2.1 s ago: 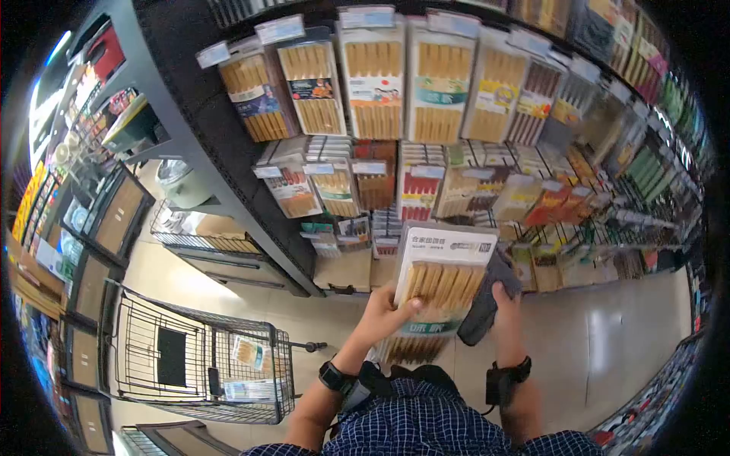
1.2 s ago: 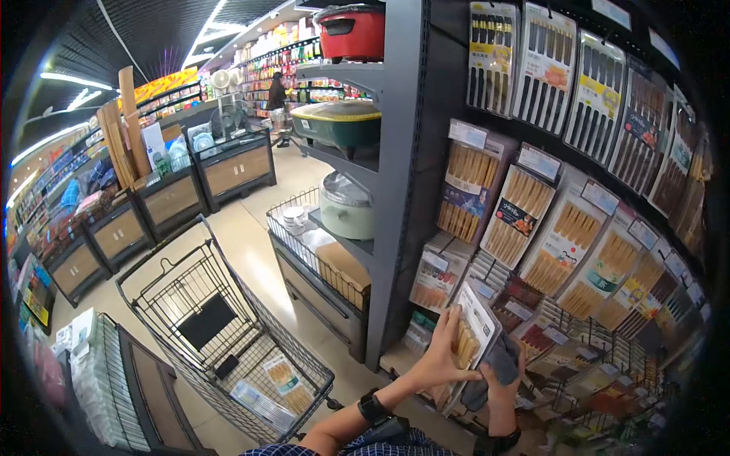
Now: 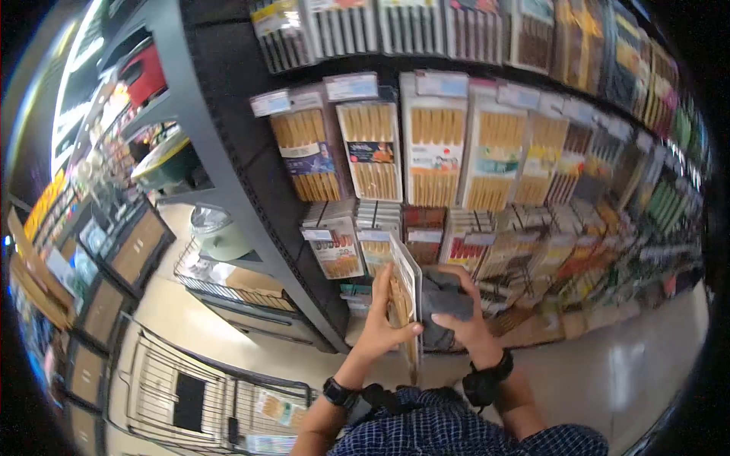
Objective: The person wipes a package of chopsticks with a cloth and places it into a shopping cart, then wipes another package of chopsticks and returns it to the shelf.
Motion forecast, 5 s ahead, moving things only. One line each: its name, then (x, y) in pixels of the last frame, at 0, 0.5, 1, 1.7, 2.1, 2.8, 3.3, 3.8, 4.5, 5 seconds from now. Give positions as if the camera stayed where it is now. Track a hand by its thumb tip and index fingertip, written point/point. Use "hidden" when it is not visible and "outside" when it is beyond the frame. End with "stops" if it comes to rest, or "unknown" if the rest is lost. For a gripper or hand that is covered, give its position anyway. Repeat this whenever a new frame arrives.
bamboo chopsticks pack with green label: (405, 306) (375, 320) (355, 313) (409, 307) (410, 311) (399, 333) (363, 306) (380, 309) (385, 298) (354, 292)
dark gray cloth: (445, 308) (433, 304) (397, 317) (442, 305) (434, 294) (412, 304) (420, 360) (410, 305) (417, 318) (431, 329)
left hand: (421, 325)/(389, 267) (401, 334)/(367, 277) (382, 334)/(343, 274) (420, 338)/(405, 276) (416, 345)/(400, 281) (393, 325)/(385, 276) (341, 308)/(346, 279) (376, 315)/(362, 268) (377, 302)/(359, 259) (306, 275)/(327, 259)
right hand: (432, 318)/(436, 270) (412, 299)/(415, 273) (380, 314)/(386, 274) (426, 310)/(438, 268) (416, 298)/(424, 260) (407, 313)/(404, 283) (421, 368)/(405, 354) (408, 310)/(409, 278) (416, 319)/(414, 294) (430, 332)/(426, 309)

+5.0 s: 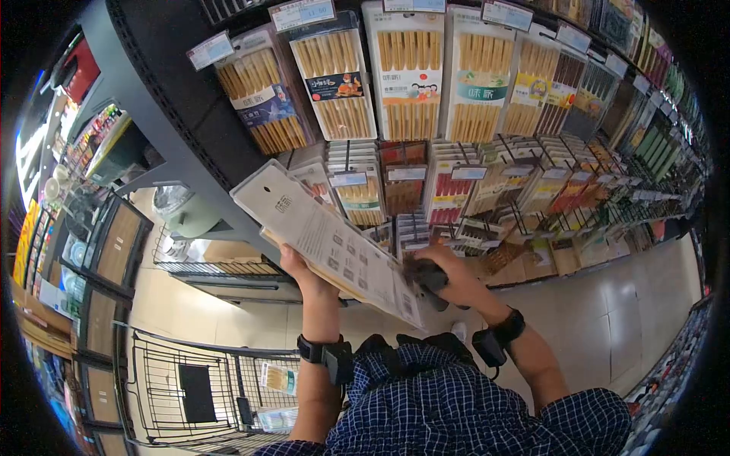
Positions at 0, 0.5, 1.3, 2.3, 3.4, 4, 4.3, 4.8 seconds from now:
bamboo chopsticks pack with green label: (333, 249) (325, 240) (371, 213) (452, 131) (476, 93) (472, 85) stops
dark gray cloth: (427, 279) (412, 309) (462, 265) (520, 216) (544, 171) (535, 193) (439, 320) (319, 447)
left hand: (274, 238)/(296, 213) (284, 242)/(297, 220) (363, 195)/(309, 177) (470, 172)/(446, 154) (503, 122)/(476, 110) (444, 181)/(424, 173) (447, 335)/(412, 312) (349, 448)/(327, 431)
right hand: (426, 282)/(418, 257) (420, 316)/(396, 292) (449, 284)/(447, 264) (503, 221)/(508, 197) (533, 173)/(535, 153) (530, 194)/(526, 172) (434, 332)/(410, 290) outside/(300, 433)

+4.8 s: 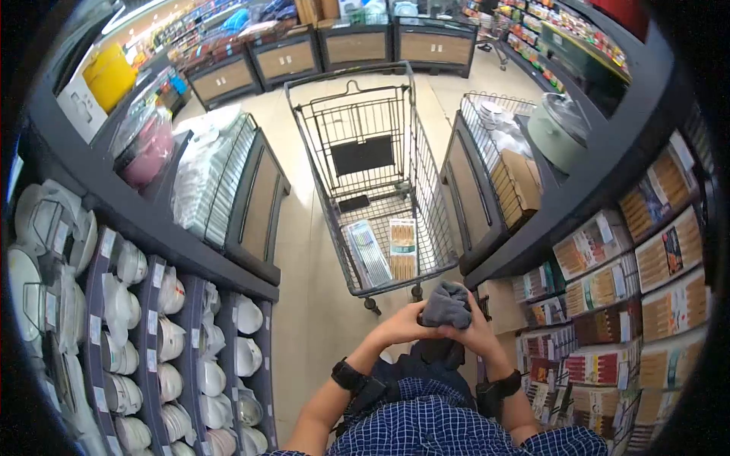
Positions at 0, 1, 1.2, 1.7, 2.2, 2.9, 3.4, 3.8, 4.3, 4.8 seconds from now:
bamboo chopsticks pack with green label: (403, 247) (403, 247) (403, 243) (407, 250) (406, 254) (411, 232) (363, 208) (361, 217) (447, 240) (583, 348)
dark gray cloth: (446, 307) (411, 241) (409, 246) (410, 252) (407, 249) (413, 233) (400, 214) (402, 210) (473, 272) (626, 383)
left hand: (445, 334)/(445, 308) (394, 241)/(393, 250) (394, 237)/(394, 246) (397, 243)/(388, 252) (393, 247)/(385, 255) (403, 230)/(396, 233) (374, 210)/(368, 212) (354, 247)/(358, 224) (432, 282)/(436, 269) (580, 371)/(581, 364)
right hand: (438, 332)/(453, 284) (409, 230)/(410, 236) (407, 234)/(408, 241) (404, 245)/(421, 246) (403, 240)/(417, 244) (412, 222)/(416, 223) (394, 212)/(398, 196) (395, 208)/(415, 178) (462, 271)/(496, 247) (609, 396)/(627, 377)

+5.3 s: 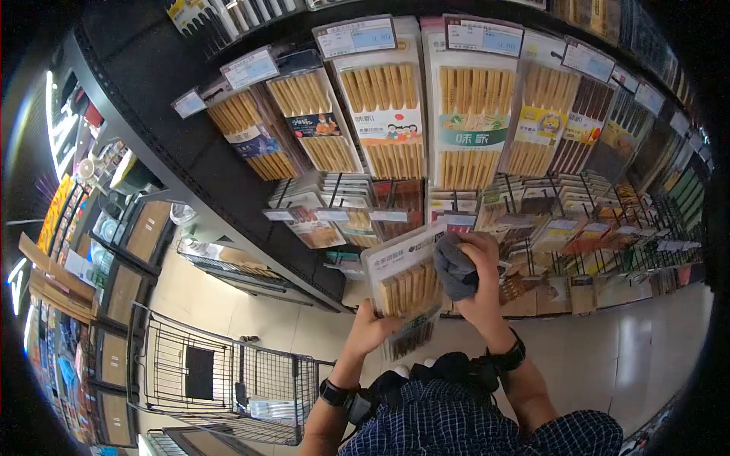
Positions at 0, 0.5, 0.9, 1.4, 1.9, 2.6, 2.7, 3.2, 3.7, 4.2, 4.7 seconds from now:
bamboo chopsticks pack with green label: (407, 287) (398, 299) (389, 298) (380, 289) (350, 275) (360, 276) (361, 277) (365, 284) (344, 275) (323, 276) (315, 273)
dark gray cloth: (455, 266) (410, 292) (418, 278) (400, 283) (427, 303) (434, 309) (434, 309) (428, 298) (435, 320) (434, 320) (427, 323)
left hand: (397, 321)/(402, 308) (395, 321)/(397, 310) (380, 307)/(390, 298) (351, 278)/(378, 271) (323, 278)/(331, 265) (324, 282)/(330, 263) (332, 283)/(333, 265) (330, 278)/(339, 262) (293, 268)/(311, 248) (264, 275)/(282, 250) (246, 290)/(261, 261)
right hand: (448, 276)/(460, 247) (407, 310)/(404, 274) (415, 304)/(401, 275) (405, 313)/(379, 292) (432, 316)/(428, 274) (434, 319)/(429, 290) (436, 317)/(429, 290) (430, 311)/(419, 276) (441, 332)/(427, 305) (439, 332)/(428, 299) (426, 328)/(429, 290)

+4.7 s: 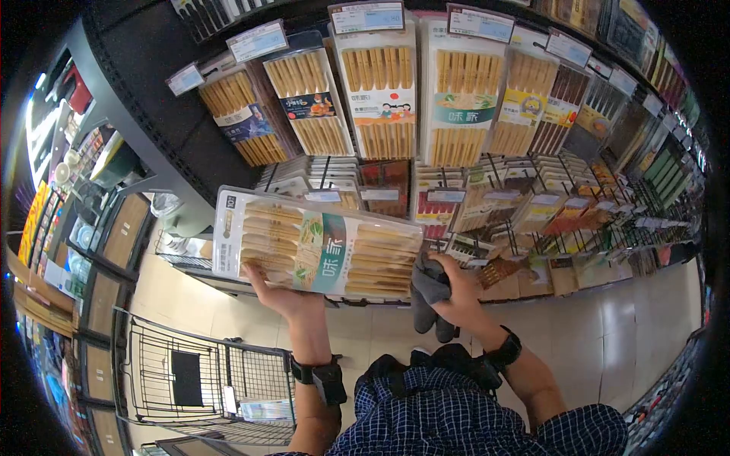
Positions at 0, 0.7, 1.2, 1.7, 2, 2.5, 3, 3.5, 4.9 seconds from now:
bamboo chopsticks pack with green label: (317, 247) (295, 268) (312, 293) (340, 324) (325, 321) (350, 328) (363, 325) (349, 331) (342, 314)
dark gray cloth: (431, 292) (420, 319) (431, 308) (408, 318) (402, 333) (422, 307) (421, 305) (377, 302) (382, 308)
left hand: (245, 267)/(259, 239) (238, 296)/(246, 270) (269, 313)/(279, 285) (328, 331)/(334, 311) (298, 326)/(308, 306) (339, 332)/(343, 318) (362, 325)/(362, 323) (348, 319)/(345, 332) (350, 320)/(336, 316)
right hand: (430, 298)/(431, 259) (416, 328)/(402, 295) (424, 311)/(425, 273) (396, 316)/(407, 272) (389, 335)/(397, 293) (403, 310)/(445, 265) (430, 328)/(461, 291) (381, 336)/(395, 243) (371, 324)/(368, 309)

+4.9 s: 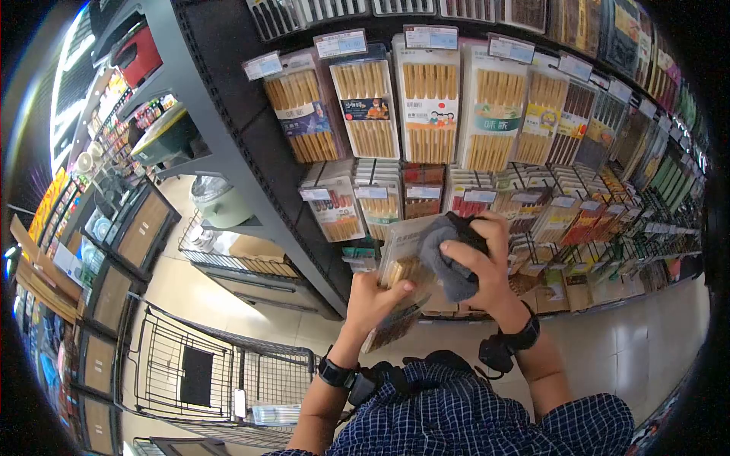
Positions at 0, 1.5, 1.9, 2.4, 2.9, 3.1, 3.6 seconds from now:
bamboo chopsticks pack with green label: (403, 279) (415, 278) (379, 267) (428, 256) (422, 299) (407, 271) (388, 260)
dark gray cloth: (453, 253) (495, 241) (468, 278) (467, 267) (441, 258) (422, 279) (452, 307)
left hand: (412, 282)/(394, 286) (347, 251)/(381, 239) (309, 253)/(333, 231) (426, 310)/(415, 237) (388, 263)/(426, 254) (368, 258)/(414, 247) (323, 251)/(361, 229)
right hand: (438, 276)/(445, 249) (483, 255)/(507, 221) (462, 299)/(464, 262) (451, 282)/(464, 249) (432, 273)/(451, 240) (417, 306)/(424, 278) (450, 327)/(449, 295)

